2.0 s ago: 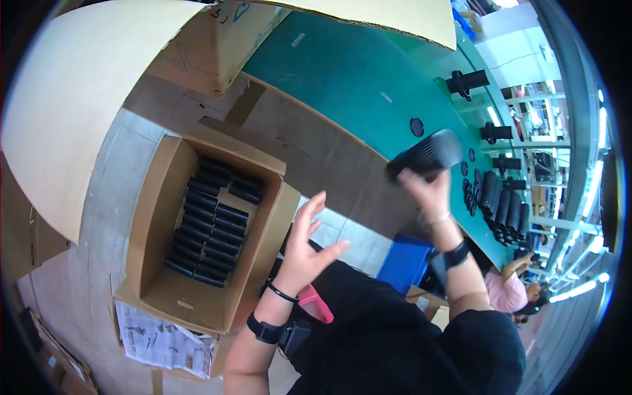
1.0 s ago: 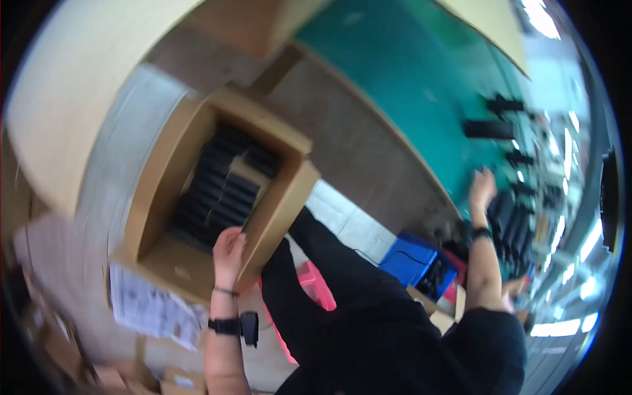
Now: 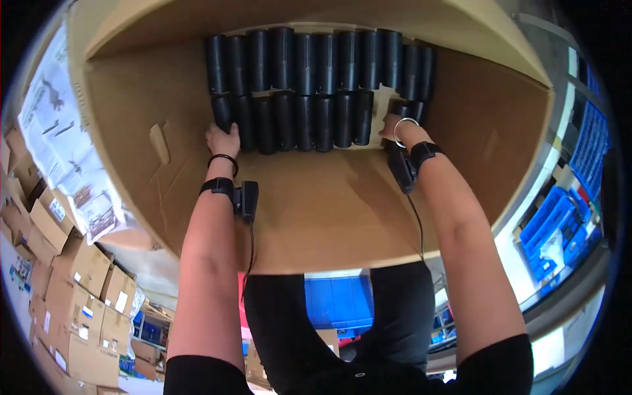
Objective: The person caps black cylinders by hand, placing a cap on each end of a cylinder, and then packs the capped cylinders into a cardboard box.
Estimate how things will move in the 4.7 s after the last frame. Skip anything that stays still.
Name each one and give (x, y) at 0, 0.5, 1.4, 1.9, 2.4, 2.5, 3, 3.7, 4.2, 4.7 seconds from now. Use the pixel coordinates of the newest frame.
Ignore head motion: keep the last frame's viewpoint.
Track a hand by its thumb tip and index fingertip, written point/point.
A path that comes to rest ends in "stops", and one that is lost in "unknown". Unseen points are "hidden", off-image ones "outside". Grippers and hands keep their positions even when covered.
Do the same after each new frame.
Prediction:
bunch of black cylinders: (294, 122) (282, 124) (291, 128) (303, 129) (297, 134) (301, 134) (306, 134) (331, 148) outside outside
left hand: (230, 124)/(211, 122) (218, 118)/(195, 119) (261, 132)/(250, 120) (271, 133)/(274, 117) (264, 131)/(273, 122) (266, 133)/(273, 123) (273, 134)/(282, 130) (292, 142)/(310, 129) outside/(319, 382) outside
right hand: (376, 137)/(383, 127) (348, 122)/(362, 105) (326, 133)/(333, 112) (334, 131)/(323, 121) (332, 135)/(316, 127) (333, 137)/(316, 130) (340, 133)/(323, 124) (373, 149)/(350, 137) outside/(363, 353) outside

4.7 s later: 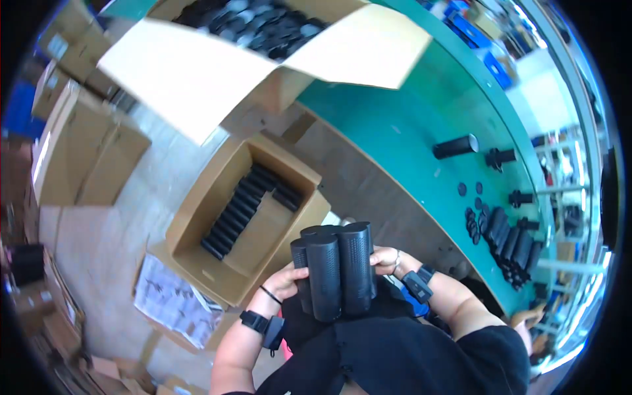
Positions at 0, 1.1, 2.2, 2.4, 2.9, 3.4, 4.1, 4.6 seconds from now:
bunch of black cylinders: (334, 270) (376, 130) (371, 131) (372, 131) (375, 130) (369, 126) stops
black perforated cylinder: hidden hidden hidden hidden hidden (439, 114) (501, 174) (487, 183)
left hand: (306, 271)/(320, 256) (382, 95)/(386, 105) (372, 92)/(351, 78) (372, 94)/(354, 76) (382, 90)/(364, 74) (429, 126)/(426, 94) (482, 195)/(487, 177) (471, 194)/(470, 184)
right hand: (369, 261)/(344, 252) (439, 121)/(420, 116) (421, 133)/(438, 143) (423, 140)/(444, 140) (426, 150)/(441, 134) (440, 189)/(437, 178) (494, 193)/(486, 182) (476, 193)/(471, 183)

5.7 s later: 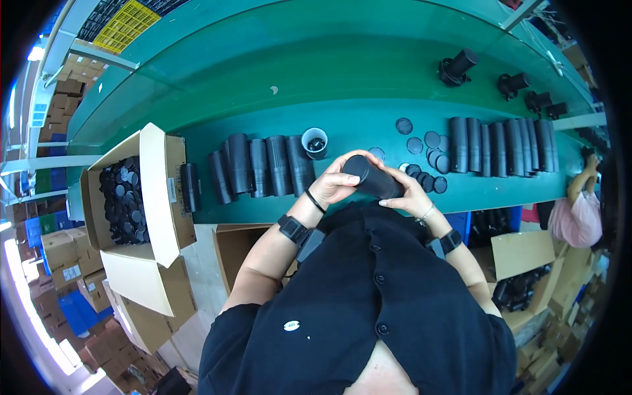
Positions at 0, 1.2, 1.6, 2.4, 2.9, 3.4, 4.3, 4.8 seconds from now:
black perforated cylinder: (315, 144) (337, 163) (340, 165) (359, 172) (347, 168) (346, 166) (353, 166) (360, 165)
black perforated cylinder: (373, 178) (418, 77) stops
round black cap: (404, 126) (404, 128) (397, 129) (378, 150) (389, 146) (387, 149) (363, 155) (370, 158)
left hand: (359, 178)/(376, 160) (333, 166)/(330, 141) (351, 166)/(341, 142) (372, 184)/(373, 156) (356, 166)/(347, 143) (359, 166)/(350, 140) (367, 175)/(359, 143) (372, 178)/(364, 147)
right hand: (383, 205)/(380, 169) (410, 123)/(412, 121) (405, 126)/(404, 119) (393, 144)/(383, 133) (388, 153)/(385, 141) (397, 140)/(378, 136) (372, 171)/(356, 143) (375, 173)/(363, 146)

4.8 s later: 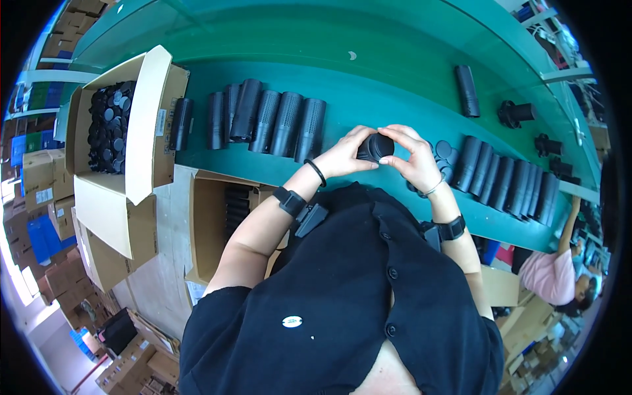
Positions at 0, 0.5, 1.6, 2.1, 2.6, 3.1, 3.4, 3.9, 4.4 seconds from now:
black perforated cylinder: (369, 150) (371, 147) (364, 150) (356, 143) (357, 144) (374, 133) (381, 141) (439, 88) (462, 76)
round black cap: (381, 146) (380, 143) (365, 148) hidden hidden hidden hidden hidden hidden
black perforated cylinder: (310, 129) (310, 129) (310, 129) (310, 129) (310, 129) (310, 129) (310, 129) (307, 131) (345, 130)
left hand: (377, 167)/(378, 133) (384, 163)/(380, 133) (374, 163)/(371, 127) (350, 127)/(354, 116) (362, 150)/(354, 122) (333, 120)/(353, 106) (355, 150)/(365, 122) (325, 118)/(312, 95) (350, 150)/(354, 119)
right hand: (383, 163)/(380, 132) (385, 159)/(379, 132) (372, 147)/(363, 136) (372, 135)/(359, 127) (364, 139)/(355, 129) (387, 144)/(393, 115) (391, 137)/(401, 114) (433, 110)/(442, 105) (411, 97)/(413, 91)

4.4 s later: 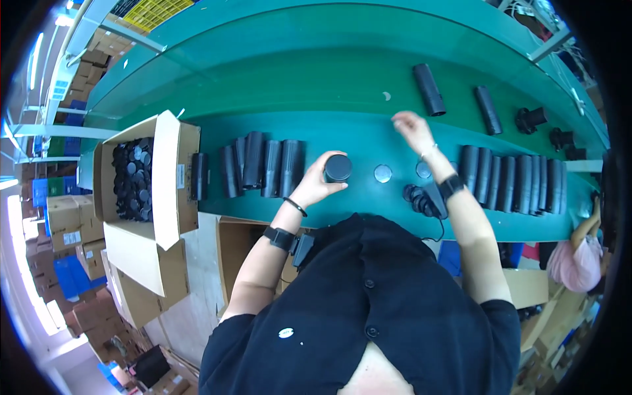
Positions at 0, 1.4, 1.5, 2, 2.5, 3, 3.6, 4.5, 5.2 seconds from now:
black perforated cylinder: (336, 170) (385, 81) (387, 80) (428, 84) stops
black perforated cylinder: (290, 168) (326, 171) (332, 169) (345, 187) (339, 172) (348, 83) (369, 79) stops
black perforated cylinder: (254, 160) (254, 160) (254, 160) (254, 160) (254, 160) (250, 159) (283, 157) (295, 160) (317, 71)
left hand: (345, 186)/(343, 158) (329, 179)/(319, 148) (337, 184)/(331, 154) (355, 195)/(351, 171) (337, 162)/(339, 152) (266, 164)/(247, 141) (301, 179)/(298, 147) (312, 164)/(313, 147) (286, 163)/(276, 140)
right hand: (397, 123)/(397, 116) (392, 103)/(401, 83) (381, 107)/(386, 93) (357, 182)/(351, 173) (356, 195)/(351, 156) (352, 102)/(369, 81) (302, 139)/(293, 138) (321, 164)/(318, 148) (311, 95)/(316, 70)

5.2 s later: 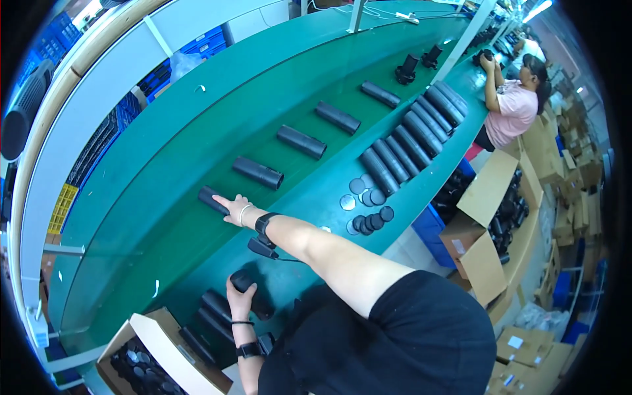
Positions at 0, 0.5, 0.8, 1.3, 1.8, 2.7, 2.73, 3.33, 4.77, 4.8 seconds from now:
black perforated cylinder: (251, 293) (255, 275) (265, 277) (278, 290) (285, 297) (259, 269) (257, 270) (253, 267) (222, 330) (216, 374)
left hand: (253, 286)/(231, 275) (261, 278)/(243, 262) (276, 279)/(258, 263) (290, 294)/(271, 276) (294, 298)/(280, 279) (263, 272)/(252, 260) (258, 270)/(249, 257) (262, 267)/(247, 254) (212, 344)/(186, 316) (180, 371)/(162, 347)
right hand: (227, 220)/(215, 197) (237, 252)/(237, 256) (267, 268)/(257, 267) (278, 281)/(268, 281) (290, 292)/(276, 286) (264, 254)/(260, 254) (262, 254)/(257, 254) (255, 257)/(252, 255) (294, 247)/(289, 246) (292, 248)/(286, 247)

